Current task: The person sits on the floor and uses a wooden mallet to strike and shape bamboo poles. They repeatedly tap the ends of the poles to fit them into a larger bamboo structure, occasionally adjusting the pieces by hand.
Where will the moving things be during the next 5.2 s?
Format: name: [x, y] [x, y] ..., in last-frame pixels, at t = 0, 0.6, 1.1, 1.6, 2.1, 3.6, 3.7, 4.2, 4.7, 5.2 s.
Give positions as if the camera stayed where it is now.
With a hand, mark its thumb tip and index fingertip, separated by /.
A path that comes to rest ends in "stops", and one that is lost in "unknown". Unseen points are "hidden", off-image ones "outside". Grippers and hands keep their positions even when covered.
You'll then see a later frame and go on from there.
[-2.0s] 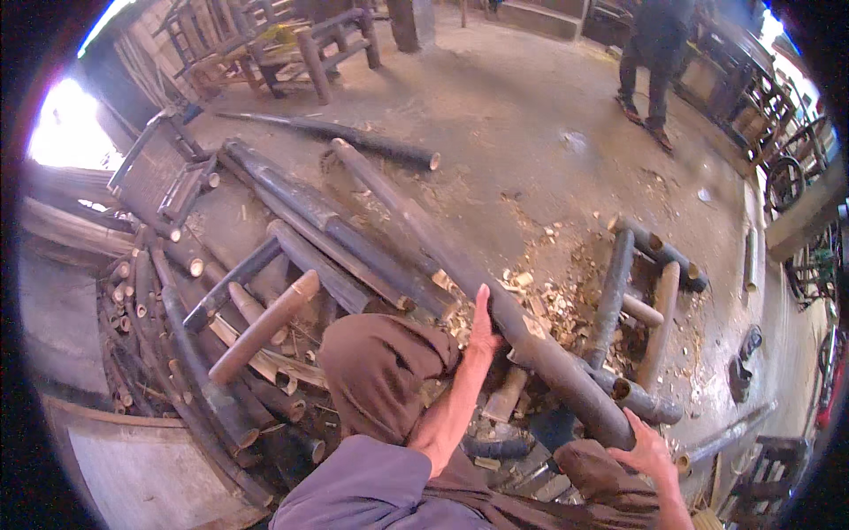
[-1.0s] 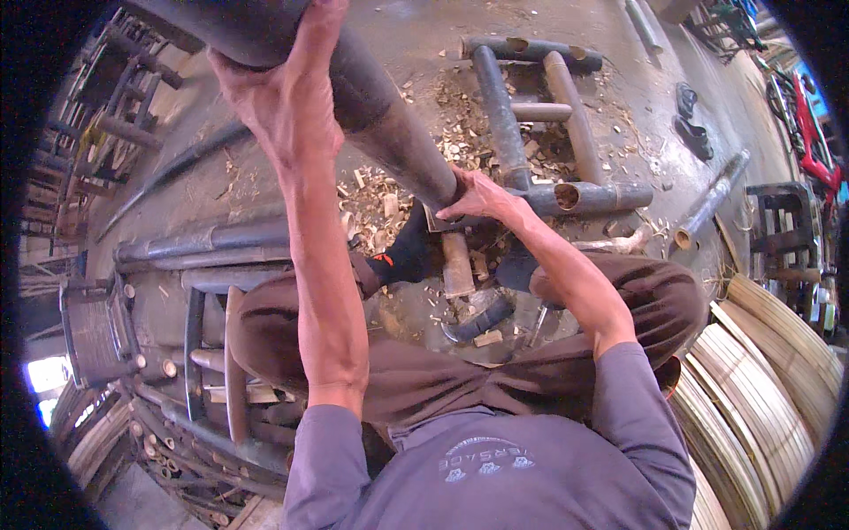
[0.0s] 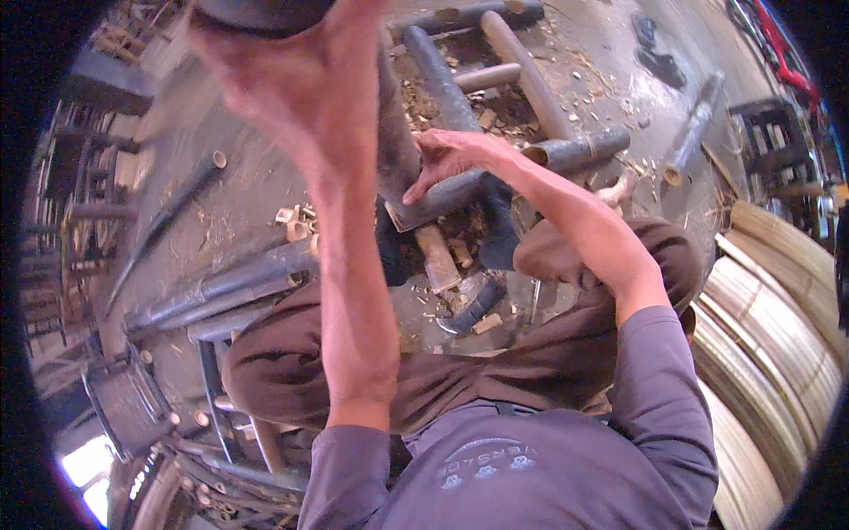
long dark bamboo pole with a pale notch: [385, 93] [283, 109] [353, 45] [351, 154] [282, 49] [268, 200] stops
carving knife with black wrapped handle: [474, 309] [474, 309] [474, 309] [474, 309] [474, 309] [474, 309] [474, 309] [466, 230] [431, 223] [443, 217]
left hand: outside [287, 11]/[261, 13] [461, 98]/[346, 29] [453, 119]/[396, 58] [271, 97]/[197, 100] [293, 179]/[298, 174] [307, 162]/[312, 157] [341, 151]/[357, 154] [449, 220]/[432, 235] [444, 197]/[457, 221]
right hand: [414, 204]/[403, 164] [394, 19]/outside unknown

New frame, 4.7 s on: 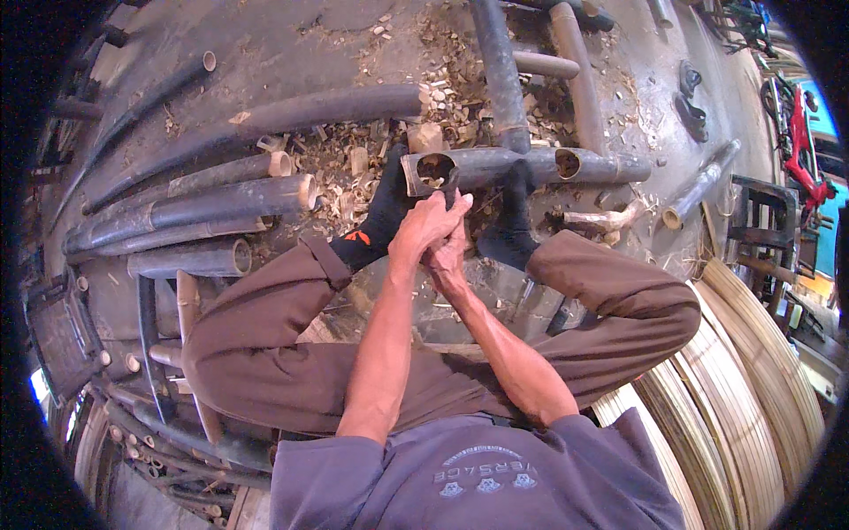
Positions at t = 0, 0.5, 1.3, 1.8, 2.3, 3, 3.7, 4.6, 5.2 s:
carving knife with black wrapped handle: [450, 196] [463, 193] [467, 184] [471, 167] [442, 215] [418, 182] [473, 163] [443, 199] [531, 54]
left hand: [471, 199]/[438, 206] [469, 172]/[469, 199] [484, 173]/[470, 205] [466, 149]/[479, 176] [429, 183]/[432, 208] [439, 171]/[403, 181] [459, 141]/[481, 161] [408, 125]/[402, 126] [370, 74]/[384, 79]
right hand: [423, 222]/[457, 192] [467, 214]/[468, 178] [458, 215]/[467, 185] [481, 188]/[473, 166] [428, 234]/[425, 198] [385, 168]/[401, 163] [473, 180]/[455, 158] [446, 202]/[440, 197] [588, 12]/[551, 0]

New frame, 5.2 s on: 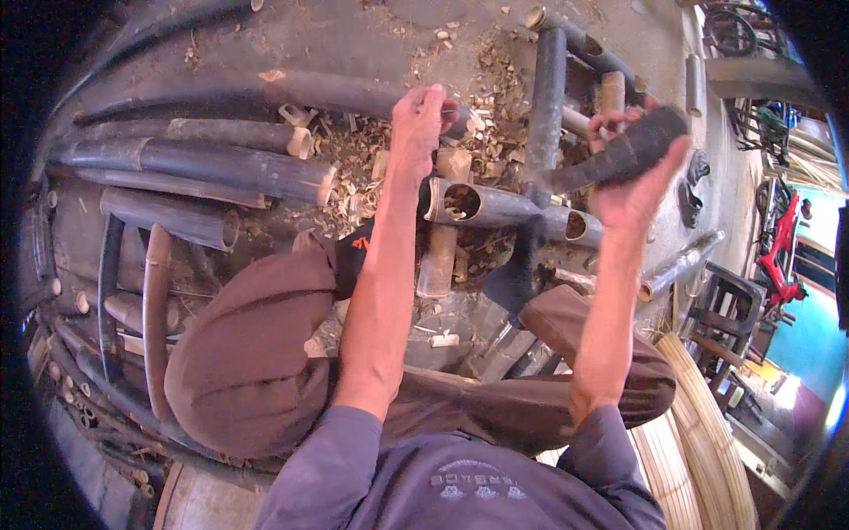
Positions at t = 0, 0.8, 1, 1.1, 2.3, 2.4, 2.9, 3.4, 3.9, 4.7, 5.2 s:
carving knife with black wrapped handle: [624, 155] [482, 169] [505, 221] [508, 221] [504, 215] [500, 188] [475, 176] [446, 163] [412, 194] [443, 164] [493, 217]
left hand: [439, 86]/[448, 96] [503, 108]/[511, 118] [567, 193]/[564, 197] [565, 196]/[559, 195] [563, 206]/[552, 207] [560, 174]/[550, 185] [401, 117]/[395, 113] [468, 98]/[463, 102] [386, 160]/[389, 157] [428, 116]/[436, 117] [561, 206]/[554, 207]
right hand: [681, 136]/[647, 100] [503, 117]/[502, 121] [554, 194]/[544, 185] [550, 201]/[540, 185] [553, 210]/[542, 190] [542, 180]/[530, 166] [433, 121]/[406, 121] [470, 113]/[457, 106] [398, 177]/[383, 165] [440, 130]/[432, 122] [548, 205]/[548, 197]

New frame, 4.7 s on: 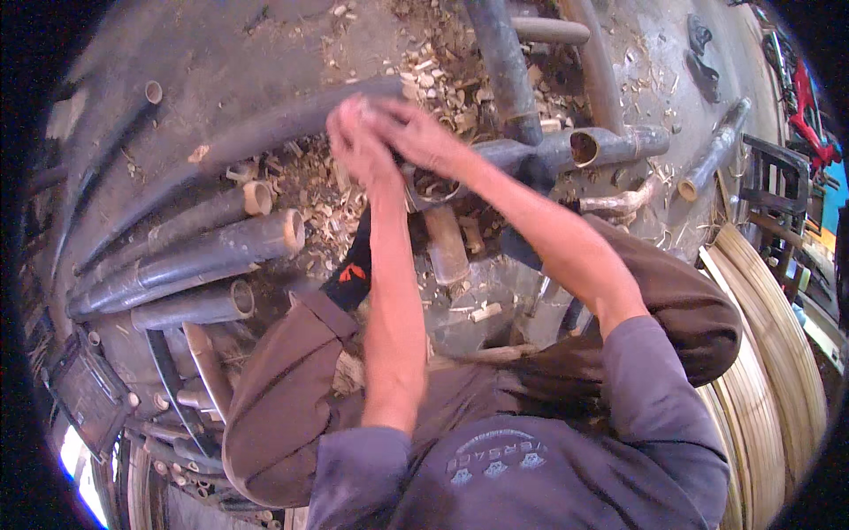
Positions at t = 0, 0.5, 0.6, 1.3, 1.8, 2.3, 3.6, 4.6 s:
carving knife with black wrapped handle: [394, 152] [479, 178] [477, 183] [475, 185] [473, 187] [458, 137] [475, 190] [462, 305]
left hand: [350, 113]/[362, 107] [551, 138]/[546, 140] [539, 129]/[533, 126] [330, 172]/[329, 167] [536, 134]/[533, 133] [415, 142]/[434, 168] [446, 159]/[469, 166] [415, 170]/[393, 157]
right hand: [368, 123]/[364, 112] [534, 145]/[535, 129] [530, 140]/[520, 127] [350, 178]/[342, 171] [520, 138]/[517, 128] [478, 142]/[508, 113] [471, 204]/[457, 174] [478, 316]/[469, 291]

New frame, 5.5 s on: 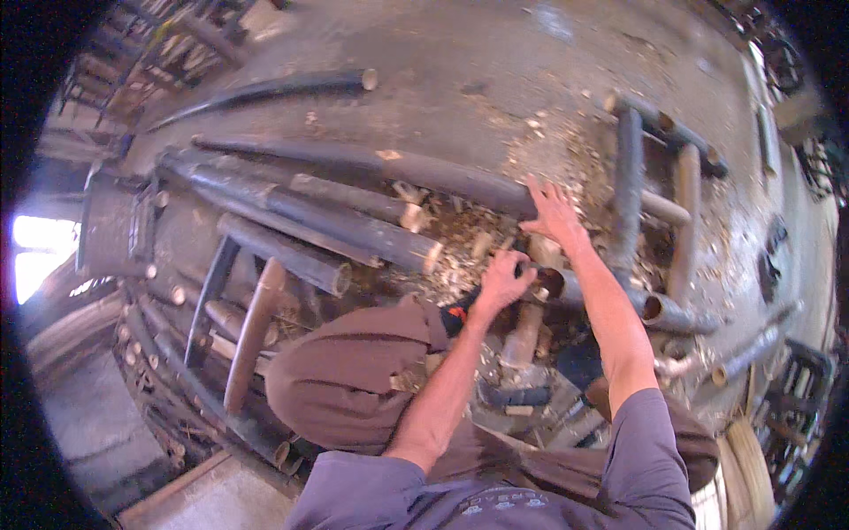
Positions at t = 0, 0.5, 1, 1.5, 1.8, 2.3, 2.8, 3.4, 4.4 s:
long dark bamboo pole with a pale notch: [378, 163] [394, 195] [405, 162] [392, 107] [451, 88] [562, 106] [674, 199] [675, 205] [623, 64]
left hand: [531, 273]/[523, 259] [415, 214]/[442, 206] [423, 186]/[422, 160] [497, 182]/[406, 119] [636, 218]/[512, 103] [682, 260]/[589, 154] [716, 298]/[685, 188] [696, 304]/[673, 182] [710, 221]/[604, 100]
right hand: [528, 219]/[537, 182] [636, 316]/[651, 263] [628, 314]/[652, 269] [534, 299]/[554, 257] [532, 298]/[545, 255] [652, 170]/[668, 138] unknown

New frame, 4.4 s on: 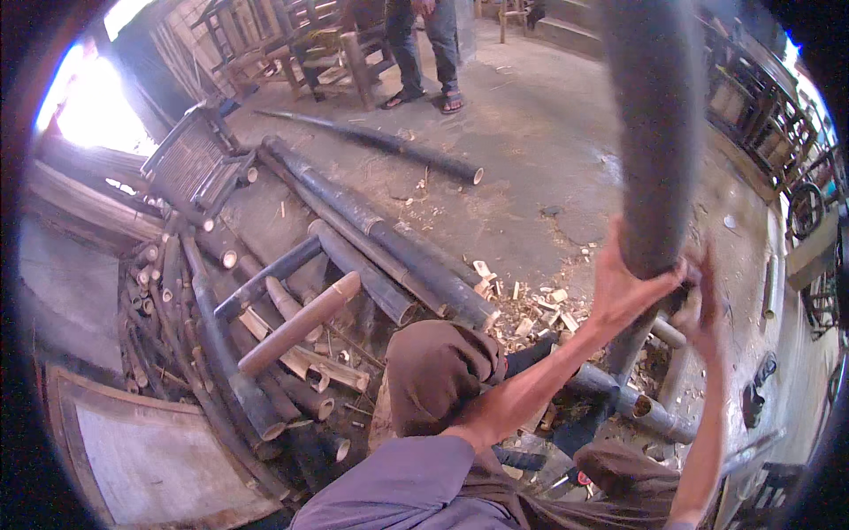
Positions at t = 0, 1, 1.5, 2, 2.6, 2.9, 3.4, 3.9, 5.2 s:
long dark bamboo pole with a pale notch: [654, 212] [506, 261] [494, 255] stops
left hand: [675, 269]/[641, 224] [495, 260]/[497, 261] [561, 318]/[559, 315] [553, 359]/[545, 350] [499, 346]/[494, 336] [448, 331]/[442, 324] [452, 355]/[445, 349] [448, 356]/[441, 351] [515, 369]/[508, 366]
right hand: [668, 322]/[704, 244] [581, 330]/[588, 293] [565, 357]/[568, 354] [664, 392]/[669, 387] [587, 517]/[583, 516] [615, 473]/[618, 470] [577, 497]/[569, 497] outside outside

